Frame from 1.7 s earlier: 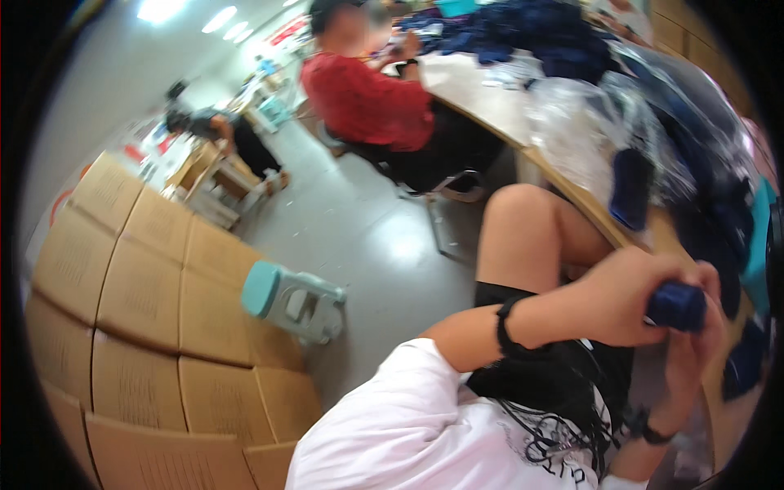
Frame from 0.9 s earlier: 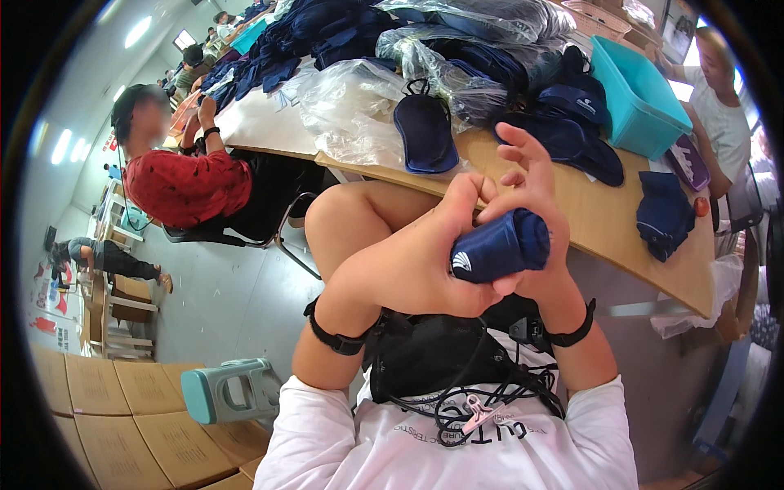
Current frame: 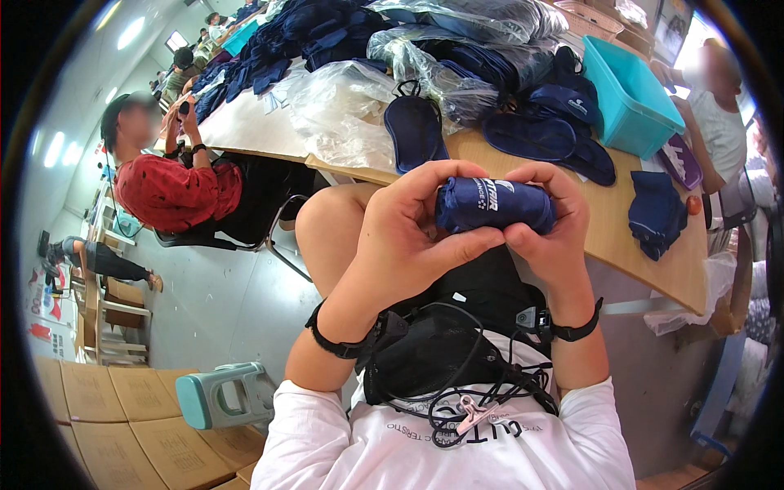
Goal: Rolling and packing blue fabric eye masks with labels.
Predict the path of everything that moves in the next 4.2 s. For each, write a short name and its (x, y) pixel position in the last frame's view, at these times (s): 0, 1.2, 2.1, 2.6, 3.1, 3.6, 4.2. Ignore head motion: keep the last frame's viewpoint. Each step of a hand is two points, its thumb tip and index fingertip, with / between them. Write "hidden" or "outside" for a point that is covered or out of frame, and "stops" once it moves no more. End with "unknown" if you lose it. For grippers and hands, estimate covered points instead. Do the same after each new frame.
rolled navy eye mask bundle: (494, 206) (478, 217) (551, 197) (570, 192) (579, 208) (569, 192) (564, 184)
left hand: (493, 238)/(480, 176) (484, 244)/(466, 198) (375, 223)/(367, 189) (287, 131)/(276, 120) (294, 125)/(295, 113) (306, 158)/(302, 136) (301, 168)/(299, 157)
right hand: (494, 239)/(509, 175) (493, 240)/(477, 196) (570, 178)/(564, 165) (578, 203)/(575, 183) (576, 218)/(579, 198) (574, 204)/(571, 185) (561, 202)/(564, 178)

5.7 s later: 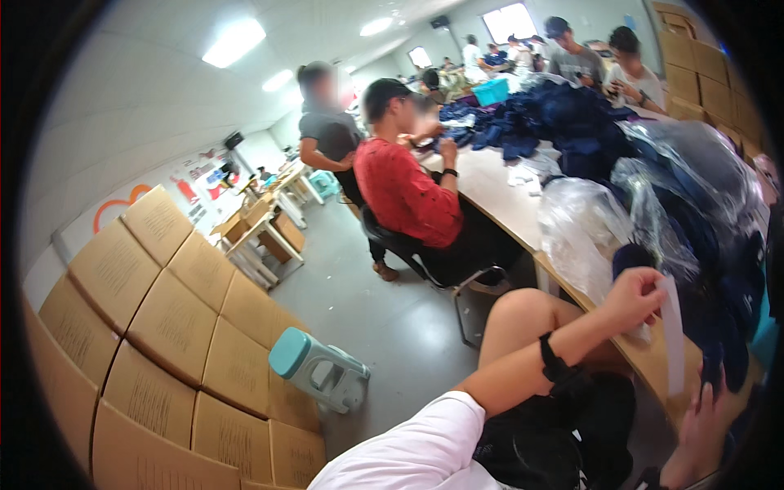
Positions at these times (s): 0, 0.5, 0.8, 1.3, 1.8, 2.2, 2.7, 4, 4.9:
rolled navy eye mask bundle: (712, 374) (704, 363) (708, 360) (690, 345) (677, 354) (678, 359) (717, 334) (668, 376) (680, 385)
white paper label band with blue edge: (673, 333) (665, 316) (639, 336) (670, 367) (664, 368) (663, 374) (691, 365) (677, 391) (654, 402)
left hand: (666, 289)/(666, 292) (650, 292)/(643, 299) (652, 340)/(639, 346) (669, 372)/(664, 329) (670, 370)/(668, 324) (669, 379)/(674, 329) (640, 457)/(666, 389) (661, 396)/(687, 365) (664, 384)/(679, 377)
right hand: (710, 386)/(716, 367) (700, 377)/(711, 348) (699, 378)/(716, 345) (672, 373)/(707, 330) (663, 381)/(688, 343) (670, 386)/(693, 349) (721, 350)/(729, 325) (671, 405)/(713, 358) (662, 390)/(688, 371)

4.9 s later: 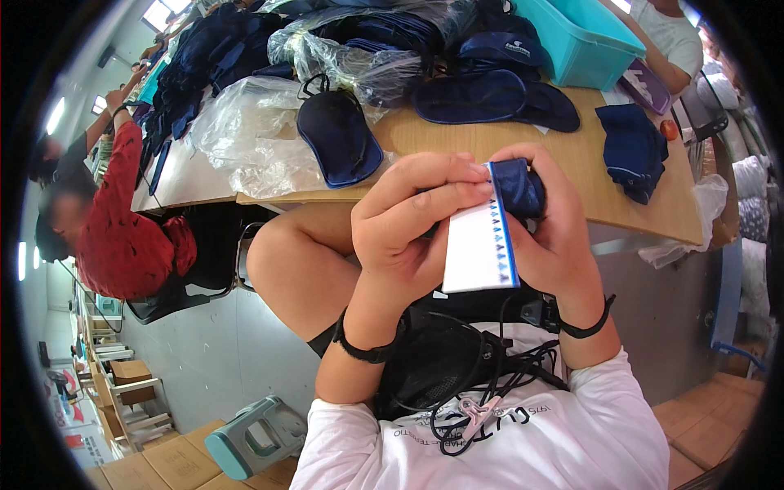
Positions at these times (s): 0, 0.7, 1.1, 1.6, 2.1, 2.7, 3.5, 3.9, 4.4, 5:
rolled navy eye mask bundle: (500, 192) (476, 214) (482, 226) (491, 227) (510, 237) (508, 247) (507, 250) (512, 242) (555, 226) (527, 209)
white paper label band with blue edge: (479, 239) (475, 239) (473, 235) (486, 233) (505, 243) (503, 253) (506, 256) (511, 247) (541, 228) (513, 215)
left hand: (474, 207)/(487, 188) (481, 243)/(473, 197) (468, 249)/(472, 213) (486, 252)/(481, 220) (497, 275)/(507, 227) (499, 284)/(504, 240) (502, 288)/(502, 249) (504, 279)/(505, 244) (518, 259)/(515, 244) (495, 225)/(484, 214)
right hand: (477, 216)/(497, 168) (476, 231)/(501, 198) (479, 265)/(492, 189) (492, 280)/(504, 196) (493, 292)/(509, 197) (489, 300)/(506, 207) (493, 301)/(505, 213) (496, 294)/(511, 206) (544, 251)/(549, 192) (514, 226)/(529, 175)

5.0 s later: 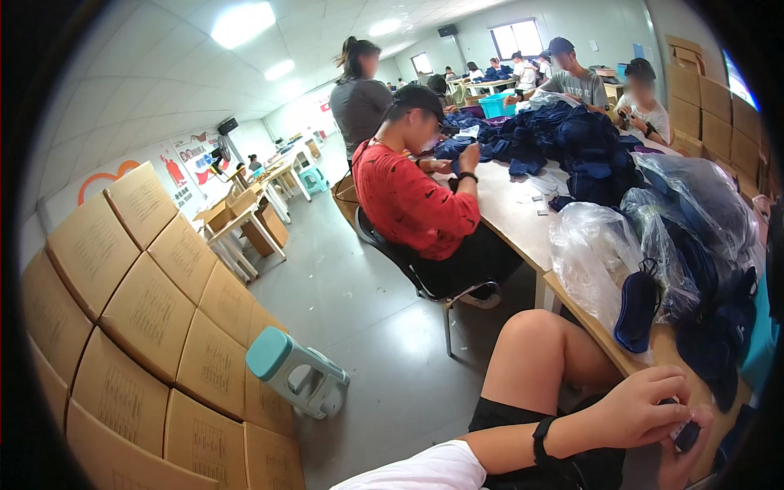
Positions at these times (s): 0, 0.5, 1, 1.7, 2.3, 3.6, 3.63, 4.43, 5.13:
rolled navy eye mask bundle: (682, 431) (684, 430) (680, 430) (681, 429) (681, 429) (702, 417) (704, 415) (708, 416) (700, 398)
white paper label band with blue edge: (675, 430) (676, 428) (672, 429) (672, 428) (673, 426) (702, 407) (704, 407) (708, 418) hidden
left hand: (676, 424)/(682, 413) (676, 422)/(679, 412) (671, 421)/(672, 410) (667, 424)/(674, 410) (669, 424)/(675, 411) (676, 433)/(677, 424) (677, 433)/(678, 424) (674, 444)/(675, 435) (673, 431)/(666, 426)
right hand: (663, 441)/(689, 419) (669, 428)/(688, 411) (661, 436)/(688, 415) (662, 435)/(687, 414) (662, 433)/(686, 414) (691, 423)/(706, 404) (693, 422)/(709, 403) (721, 419)/(724, 397) (697, 414)/(710, 392)

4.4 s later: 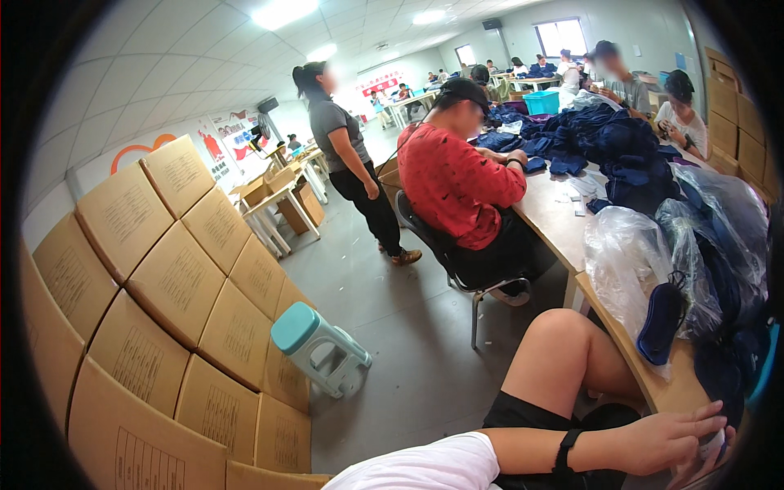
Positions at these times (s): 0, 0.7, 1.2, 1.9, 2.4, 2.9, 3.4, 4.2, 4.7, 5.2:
rolled navy eye mask bundle: (713, 441) (709, 422) (709, 427) (708, 425) (708, 425) (693, 427) (701, 435) (710, 434) (713, 437) (718, 429)
white paper label band with blue edge: (712, 443) hidden hidden hidden hidden hidden (695, 441) (707, 437) (712, 438) (718, 429)
small white backing paper scrap: hidden hidden hidden hidden hidden hidden (651, 422) (617, 309) (566, 296) (504, 247)
left hand: (677, 464)/(679, 455) (678, 451)/(674, 444) (678, 452)/(675, 447) (679, 451)/(678, 443) (676, 453)/(679, 442) (674, 443)/(680, 437) (664, 413)/(666, 412) (622, 321)/(624, 302) (584, 296)/(582, 288) (518, 268)/(500, 246)

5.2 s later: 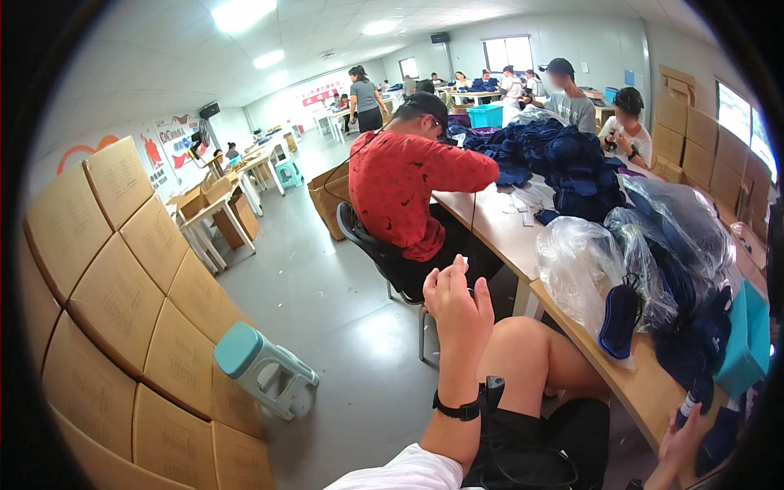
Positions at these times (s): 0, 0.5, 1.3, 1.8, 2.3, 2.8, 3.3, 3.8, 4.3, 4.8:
rolled navy eye mask bundle: (688, 405) (697, 404) (697, 420) (635, 460) hidden (750, 341) stops
white paper label band with blue edge: (688, 405) (697, 404) (696, 422) (642, 461) hidden (750, 339) stops
small white backing paper scrap: (464, 260) (497, 359) hidden hidden hidden hidden hidden hidden hidden hidden
navy sock: (717, 442) (717, 442) (717, 442) (717, 442) (717, 442) (717, 442) (718, 433) (721, 381) (679, 405) (684, 414)
left hand: (480, 280)/(460, 258) (487, 281)/(478, 258) (514, 328)/(505, 314) (509, 371)/(508, 345) (510, 372)/(513, 349) (519, 370)/(524, 351) (555, 402)/(570, 382) (547, 407)/(563, 388) (641, 403)/(651, 388) (663, 391)/(665, 365)
right hand: (701, 404)/(691, 400) (705, 403)/(696, 396) (701, 418)/(697, 407) (640, 460)/(646, 436) unknown

